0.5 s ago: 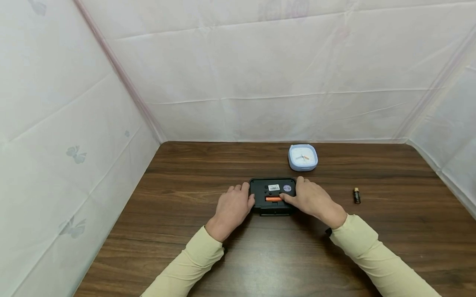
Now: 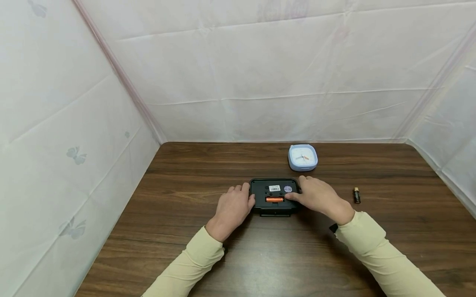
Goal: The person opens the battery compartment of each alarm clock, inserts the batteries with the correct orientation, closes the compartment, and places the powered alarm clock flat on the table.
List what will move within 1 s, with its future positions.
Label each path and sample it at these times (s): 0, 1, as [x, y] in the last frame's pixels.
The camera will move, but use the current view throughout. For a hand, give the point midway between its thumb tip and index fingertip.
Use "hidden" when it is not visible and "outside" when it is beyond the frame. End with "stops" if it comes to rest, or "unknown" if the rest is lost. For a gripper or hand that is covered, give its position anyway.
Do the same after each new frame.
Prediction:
right hand: [289, 193] [301, 192]

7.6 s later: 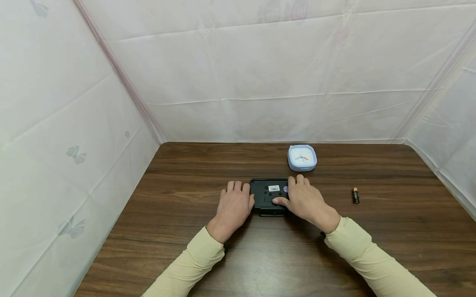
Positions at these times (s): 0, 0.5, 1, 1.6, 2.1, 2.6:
black rectangular alarm clock: [273, 196] [273, 196] [273, 197] [268, 195] [260, 189] [250, 181]
left hand: [244, 194] [244, 194] [242, 196] [238, 194] [230, 188] [222, 179]
right hand: [278, 193] [278, 191] [293, 192] [287, 190] [279, 185] [267, 176]

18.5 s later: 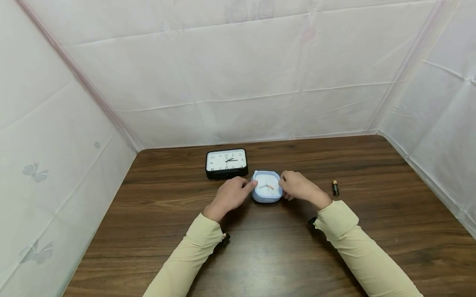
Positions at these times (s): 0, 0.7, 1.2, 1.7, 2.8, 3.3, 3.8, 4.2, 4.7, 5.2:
right hand: [274, 184] [267, 180] [265, 180] [265, 179] [265, 173] [267, 173] [270, 175] [273, 180] [276, 186] [276, 190]

